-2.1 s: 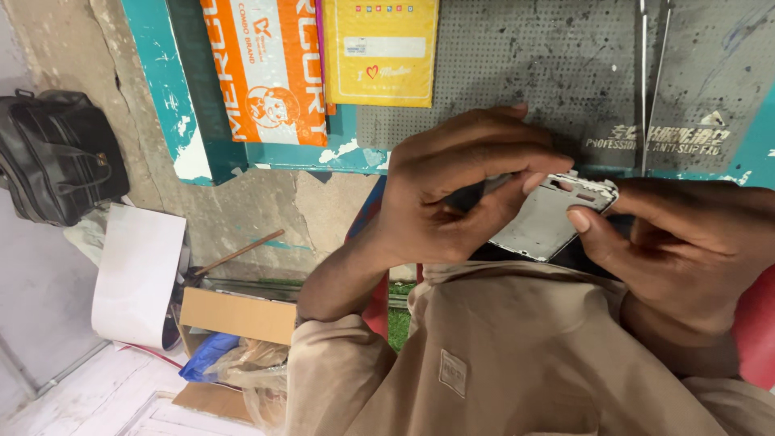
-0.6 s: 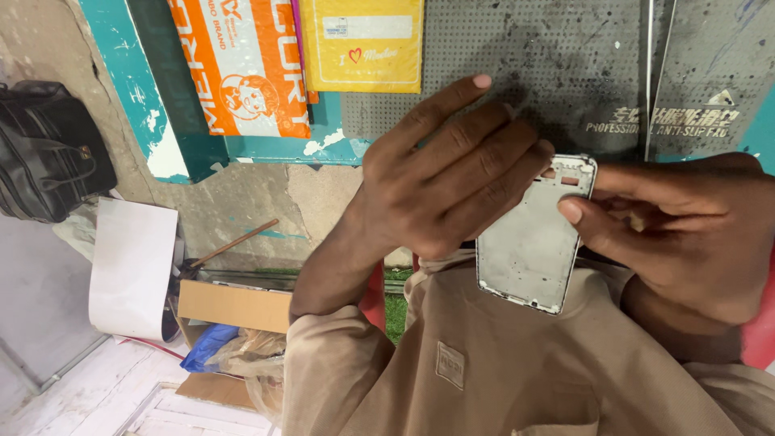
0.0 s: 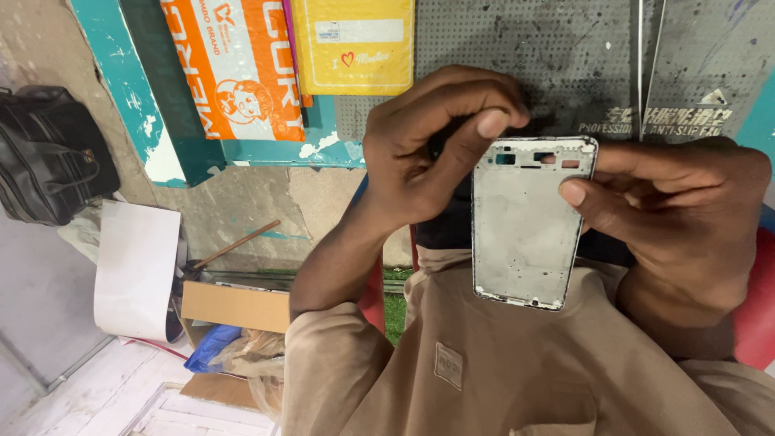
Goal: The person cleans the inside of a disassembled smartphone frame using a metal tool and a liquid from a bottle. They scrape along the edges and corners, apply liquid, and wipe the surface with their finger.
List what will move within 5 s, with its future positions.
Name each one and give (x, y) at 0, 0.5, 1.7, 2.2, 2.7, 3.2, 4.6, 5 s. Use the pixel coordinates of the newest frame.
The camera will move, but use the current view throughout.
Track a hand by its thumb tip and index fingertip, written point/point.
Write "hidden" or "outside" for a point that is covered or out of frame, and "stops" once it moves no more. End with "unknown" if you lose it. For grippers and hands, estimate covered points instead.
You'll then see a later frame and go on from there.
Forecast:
grey smartphone frame: (528, 223) (528, 222) (535, 210) (539, 199) (540, 191) (532, 198) (538, 183) (539, 184)
left hand: (501, 120)/(510, 111) (476, 113)/(479, 116) (531, 141)/(540, 107) (554, 142)/(529, 121) (558, 151)/(545, 123) (550, 167)/(568, 137) (379, 149)/(390, 141) (347, 156)/(380, 150)
right hand: (569, 185)/(576, 156) (573, 188)/(584, 155) (577, 179)/(592, 141) (580, 175)/(601, 139) (576, 177)/(599, 140) (563, 181)/(581, 145) (586, 166)/(603, 133) (587, 168)/(601, 132)

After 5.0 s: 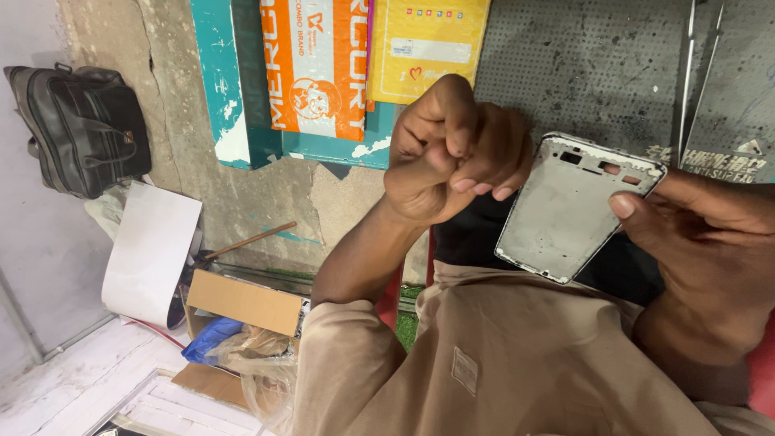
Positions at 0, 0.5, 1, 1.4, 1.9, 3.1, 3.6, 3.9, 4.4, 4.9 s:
grey smartphone frame: (572, 208) (573, 203) (571, 203) (572, 200) (576, 148) (462, 108) (463, 100) (451, 100) (445, 106) (438, 112)
small black brush: hidden hidden hidden hidden hidden (592, 214) (500, 214) (562, 175) (498, 216) (545, 187)
left hand: (427, 151)/(449, 152) (465, 150)/(462, 153) (446, 144)/(462, 157) (439, 141)/(440, 139) (551, 223)/(481, 120) (370, 117)/(520, 71) (376, 118)/(520, 71) (374, 117)/(504, 62) (369, 129)/(506, 77) (368, 143)/(504, 87)
right hand: (619, 198)/(634, 167) (621, 197)/(631, 160) (618, 190)/(625, 159) (628, 178)/(635, 155) (664, 158)/(660, 145) (623, 219)/(634, 195) (546, 224)/(526, 206) (594, 196)/(581, 170) (557, 227)/(535, 202) (575, 205)/(561, 181)

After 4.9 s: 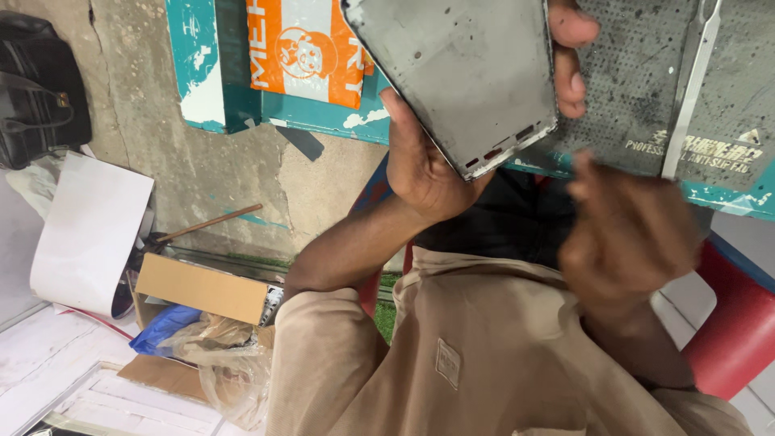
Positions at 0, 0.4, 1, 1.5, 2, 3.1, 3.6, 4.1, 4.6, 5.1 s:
grey smartphone frame: (458, 63) (455, 55) (447, 43) (452, 42) (454, 55) (571, 85) (569, 79) (594, 108) (598, 53) (587, 43)
metal tweezers: (693, 90) (693, 90) (693, 90) (693, 90) (693, 90) (708, 82) outside (697, 202) (656, 201) (667, 192)
small black brush: (555, 163) (579, 144) (583, 140) (540, 173) hidden hidden hidden hidden hidden hidden
left hand: (372, 93)/(534, 42) (368, 96)/(529, 41) (364, 101)/(525, 18) (376, 113)/(534, 7) (366, 135)/(541, 13) (585, 180)/(609, 19) (584, 182)/outside (607, 161)/(649, 45) (596, 122)/outside (597, 117)/outside
right hand: (582, 185)/(576, 157) (600, 176)/(594, 152) (609, 160)/(605, 141) (586, 179)/(578, 159) (749, 143)/(731, 121) (709, 120)/(742, 105) (724, 193)/(739, 158) (671, 184)/(686, 150) (640, 187)/(665, 157) (654, 177)/(678, 143)

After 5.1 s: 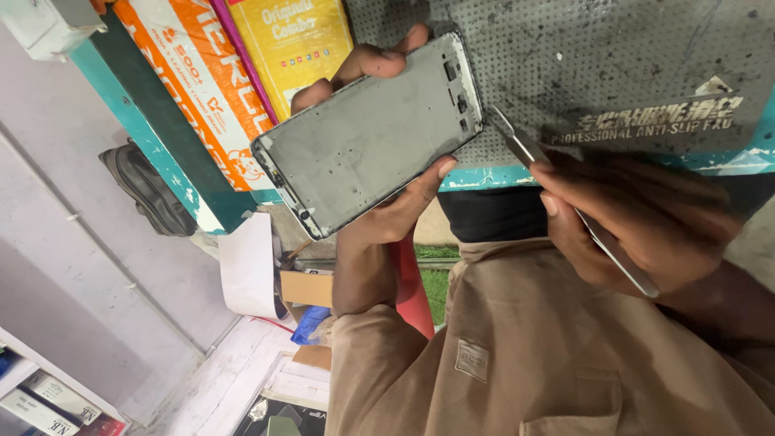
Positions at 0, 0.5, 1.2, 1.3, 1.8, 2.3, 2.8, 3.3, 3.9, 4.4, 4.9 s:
grey smartphone frame: (371, 137) (370, 143) (370, 136) (369, 137) (369, 139) (368, 136) (367, 137) (366, 143) (390, 140) (408, 136) (409, 137)
metal tweezers: (572, 206) (560, 208) (543, 201) (543, 202) (561, 205) (556, 192) (544, 162) (548, 198) (552, 152) (572, 165) (574, 177)
left hand: (456, 160)/(342, 104) (456, 166)/(339, 99) (457, 159)/(336, 100) (458, 159)/(335, 97) (457, 159)/(339, 98) (457, 160)/(337, 95) (456, 161)/(334, 92) (454, 161)/(337, 97) (480, 173)/(373, 58) (505, 169)/(448, 39) (521, 161)/(456, 51)
right hand: (549, 193)/(545, 163) (533, 184)/(533, 159) (537, 182)/(531, 167) (534, 183)/(531, 167) (535, 180)/(532, 154) (522, 163)/(521, 136) (518, 146)/(517, 116) (514, 161)/(512, 131) (522, 140)/(521, 104) (538, 146)/(539, 114) (536, 154)/(541, 117)

